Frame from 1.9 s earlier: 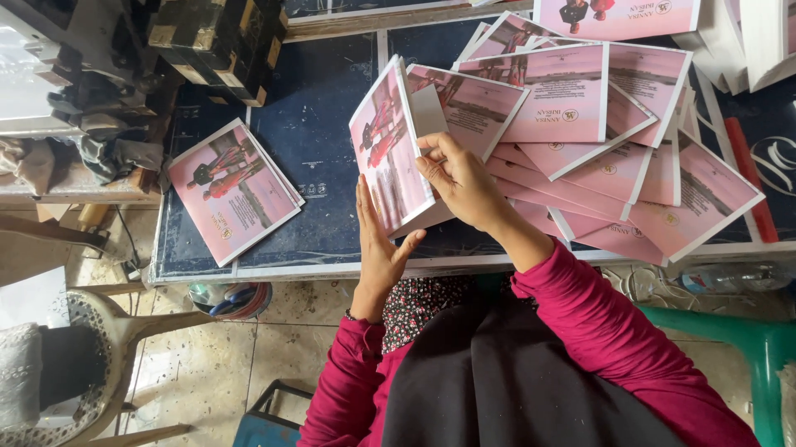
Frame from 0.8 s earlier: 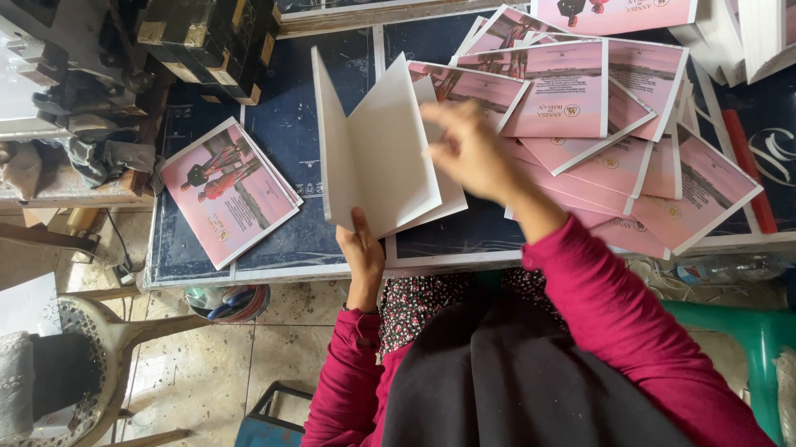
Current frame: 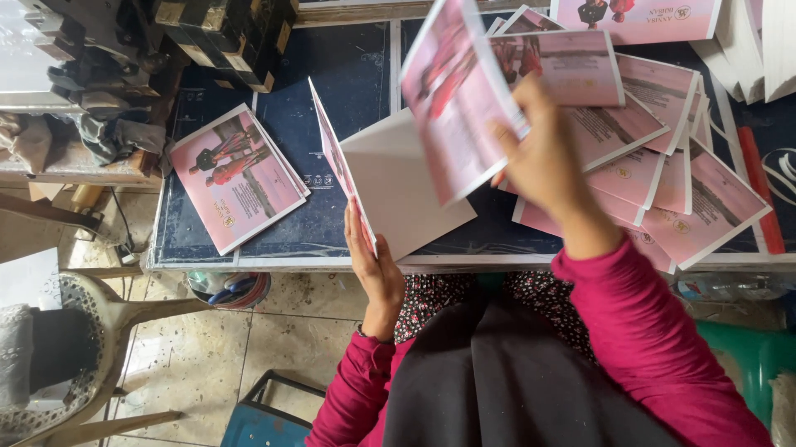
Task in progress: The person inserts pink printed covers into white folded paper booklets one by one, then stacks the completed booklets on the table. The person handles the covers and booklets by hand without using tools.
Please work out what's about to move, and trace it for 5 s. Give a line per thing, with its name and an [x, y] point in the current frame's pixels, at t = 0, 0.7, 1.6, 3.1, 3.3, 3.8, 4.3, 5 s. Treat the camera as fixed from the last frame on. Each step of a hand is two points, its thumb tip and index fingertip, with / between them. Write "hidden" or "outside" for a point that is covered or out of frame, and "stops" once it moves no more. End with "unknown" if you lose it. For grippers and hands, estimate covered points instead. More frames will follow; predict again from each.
bunch of nested pink-and-white folded cards: [386, 186] [386, 185] [376, 184] [384, 191] [384, 189] [397, 190] [390, 189] [402, 196]
pink printed folded card: [458, 99] [379, 178] [389, 181] [399, 186] hidden hidden hidden hidden
pink printed folded card: [553, 68] [553, 68] [503, 38] [563, 98] [485, 135] [460, 191] hidden hidden
pink printed folded card: [603, 130] [603, 130] [603, 130] [603, 130] [603, 130] [533, 62] [407, 170] [428, 194]
small bunch of pink printed folded cards: hidden hidden hidden hidden hidden hidden [616, 99] [594, 92]
left hand: [375, 236]/[352, 208] [395, 255]/[396, 188] [379, 236]/[345, 193] [363, 222]/[369, 209] [365, 224]/[372, 162] [366, 221]/[368, 218] [378, 222]/[379, 157] [375, 220]/[378, 197]
right hand: [488, 116]/[508, 117] [390, 239]/[379, 209] [552, 56]/[585, 38] [609, 108]/[626, 105] [487, 166]/[504, 165] [565, 64]/[623, 45] [420, 189]/[410, 150] [654, 111]/[698, 104]

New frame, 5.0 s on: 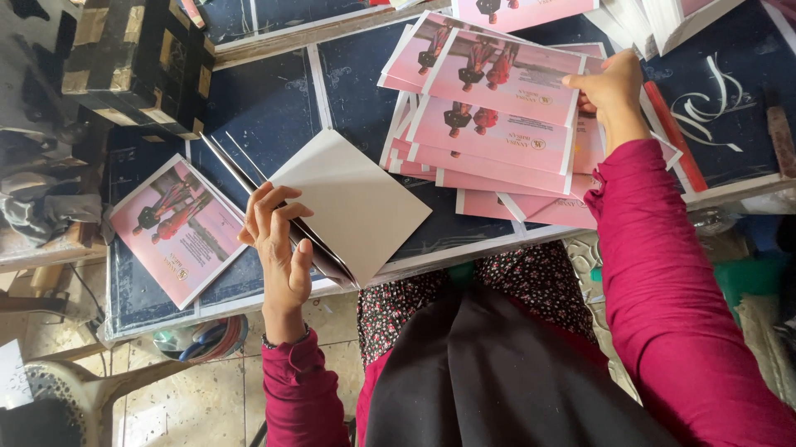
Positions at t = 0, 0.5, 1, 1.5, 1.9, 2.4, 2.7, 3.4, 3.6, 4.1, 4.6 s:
bunch of nested pink-and-white folded cards: [330, 211] [329, 213] [326, 211] [328, 211] [330, 206] [296, 228] [298, 235] [285, 238] [304, 229] [303, 227] [320, 223]
small bunch of pink printed folded cards: [504, 75] [483, 61] [473, 60] [466, 56] [469, 57] [531, 47] [401, 113] [346, 205] [400, 135] [348, 134] [334, 212]
left hand: [303, 241]/[310, 217] [298, 243]/[308, 219] [294, 246]/[304, 221] [293, 248]/[304, 223] [296, 246]/[305, 221] [297, 249]/[303, 204] [304, 251]/[289, 188] [299, 262]/[299, 201] [292, 256]/[303, 214] [295, 260]/[259, 198] [296, 255]/[299, 201]
right hand: [565, 81]/[601, 66] [533, 63]/[576, 55] [525, 67]/[550, 70] [512, 58]/[552, 30] [526, 39]/[552, 27] [594, 4]/outside [479, 117]/[494, 110] [401, 207]/[379, 186] [467, 125]/[454, 82] [429, 134]/[408, 79] [383, 129]/[373, 114]

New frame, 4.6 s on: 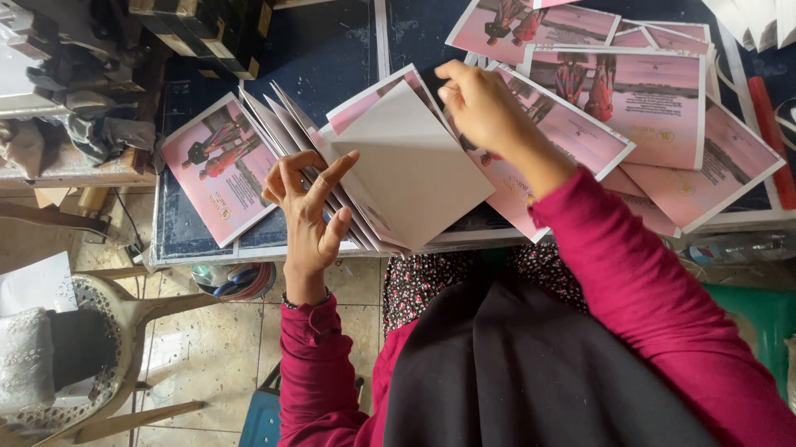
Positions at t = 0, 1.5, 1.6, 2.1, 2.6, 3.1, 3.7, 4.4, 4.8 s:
bunch of nested pink-and-white folded cards: [373, 180] [385, 175] [376, 185] [392, 170] [387, 163] [395, 165] [413, 156] [404, 156] [412, 165]
pink printed folded card: [547, 143] [547, 143] [547, 143] [547, 143] [596, 117] [418, 149] hidden hidden hidden
pink printed folded card: [379, 102] hidden hidden [418, 153] [409, 153] hidden hidden hidden hidden
pink printed folded card: [618, 104] [618, 104] [618, 104] [618, 104] [618, 104] [618, 104] [622, 34] [636, 52] [508, 132]
left hand: [347, 209]/[354, 155] [360, 206]/[329, 133] [359, 206]/[321, 138] [368, 205]/[373, 173] [349, 205]/[339, 201] [362, 202]/[376, 147] [362, 193]/[378, 169] [374, 189]/[381, 134] [385, 192]/[400, 153]

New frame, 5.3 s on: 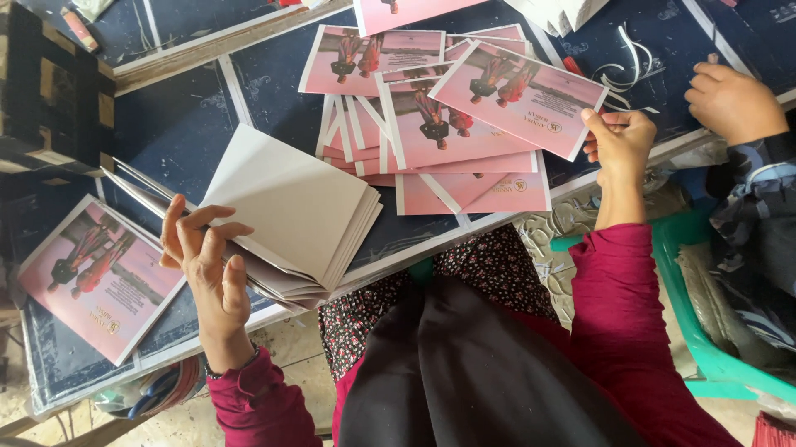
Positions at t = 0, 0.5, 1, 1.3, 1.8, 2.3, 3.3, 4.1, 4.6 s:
bunch of nested pink-and-white folded cards: [274, 217] [273, 224] [263, 230] [261, 233] [291, 222] [297, 219] [289, 222] [285, 230] [288, 240]
pink printed folded card: [289, 201] [286, 209] [259, 217] hidden hidden hidden hidden hidden hidden
pink printed folded card: [519, 99] [505, 61] [524, 65] [320, 156] [302, 206] [307, 208] hidden hidden hidden
pink printed folded card: [448, 124] [448, 124] [448, 124] [448, 124] [467, 112] [442, 96] [350, 224] hidden hidden
pink printed folded card: hidden hidden hidden hidden hidden hidden [459, 103] [433, 121] [308, 244]
left hand: [237, 258]/[250, 234] [227, 259]/[248, 237] [233, 272]/[236, 252] [241, 256]/[216, 187] [244, 259]/[258, 200] [252, 253]/[255, 194] [315, 177]/[331, 170] [240, 228]/[240, 248] [234, 249]/[270, 203]
right hand: [585, 106]/[604, 116] [558, 95]/[569, 98] [558, 78]/[564, 68] [390, 206]/[392, 189] [524, 122]/[558, 102] [475, 141]/[484, 116] [514, 110]/[540, 97] [472, 172]/[491, 160] [393, 289]/[360, 222]

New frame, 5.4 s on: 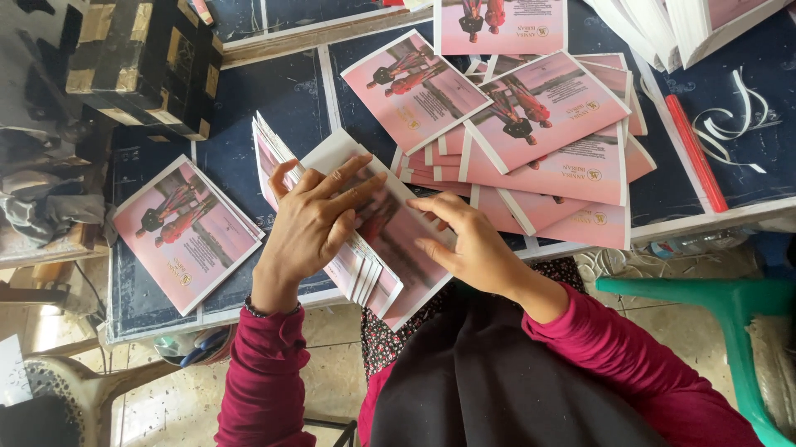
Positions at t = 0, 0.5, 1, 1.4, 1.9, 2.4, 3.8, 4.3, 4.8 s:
bunch of nested pink-and-white folded cards: [354, 230] [355, 233] [346, 236] [351, 229] [371, 226] [371, 229] [363, 229] [369, 233] [360, 233]
pink printed folded card: [392, 236] [379, 219] [374, 221] hidden hidden hidden hidden hidden hidden
pink printed folded card: [414, 91] [400, 94] [409, 94] [357, 204] [396, 207] [395, 212] hidden hidden hidden
pink printed folded card: [547, 109] [547, 109] [547, 109] [547, 109] [522, 112] [518, 108] [411, 219] [411, 223] [404, 220]
left hand: [350, 214]/[381, 187] [312, 224]/[321, 233] [314, 230]/[318, 232] [332, 228]/[354, 182] [331, 232]/[352, 205] [329, 229]/[346, 215] [351, 214]/[374, 189] [337, 224]/[358, 214] [346, 217]/[380, 180]
right hand: [420, 246]/[406, 201] [424, 129]/[463, 69] [450, 85]/[460, 81] [381, 222]/[374, 222] [552, 124]/[598, 87] [569, 117]/[592, 108] [440, 250]/[437, 220] [479, 242]/[478, 238] [428, 275]/[416, 234]

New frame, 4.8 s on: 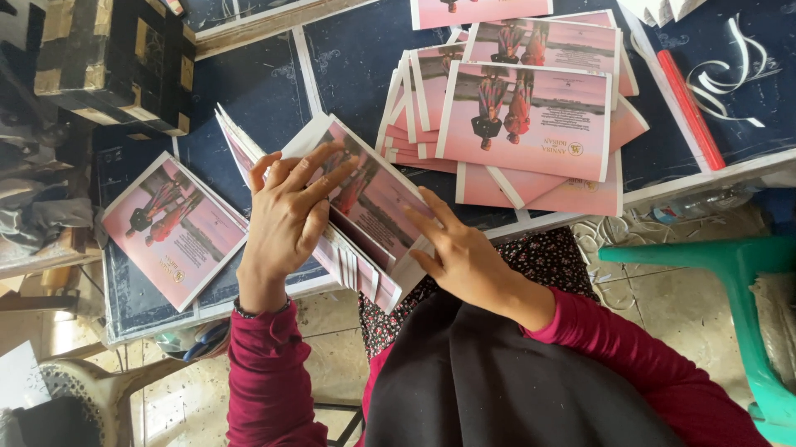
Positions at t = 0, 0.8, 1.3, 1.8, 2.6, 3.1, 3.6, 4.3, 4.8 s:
bunch of nested pink-and-white folded cards: [342, 217] [355, 214] [349, 223] [360, 215] stops
pink printed folded card: [373, 199] [394, 203] hidden hidden hidden hidden hidden hidden hidden
pink printed folded card: [525, 120] [525, 116] [452, 119] [396, 204] [389, 206] [386, 204] [375, 209] hidden hidden
pink printed folded card: [544, 47] [544, 47] [544, 47] [544, 47] [538, 49] [459, 72] [444, 79] [371, 198] [367, 198]
pink printed folded card: hidden hidden hidden [556, 63] [556, 63] [556, 63] [556, 63] [556, 63] [498, 68]
left hand: [324, 202]/[358, 161] [306, 219]/[317, 222] [310, 218]/[324, 158] [310, 214]/[320, 214] [304, 205]/[320, 213] [315, 214]/[318, 222] [307, 212]/[316, 215] [303, 218]/[318, 214] [303, 219]/[310, 220]
right hand: [416, 256]/[402, 215] [586, 139]/[614, 128] [462, 211]/[459, 194] [559, 94]/[589, 74] [580, 69]/[604, 64] [507, 106]/[533, 100] [488, 97]/[492, 75] [474, 117]/[487, 90] [525, 113]/[575, 84]

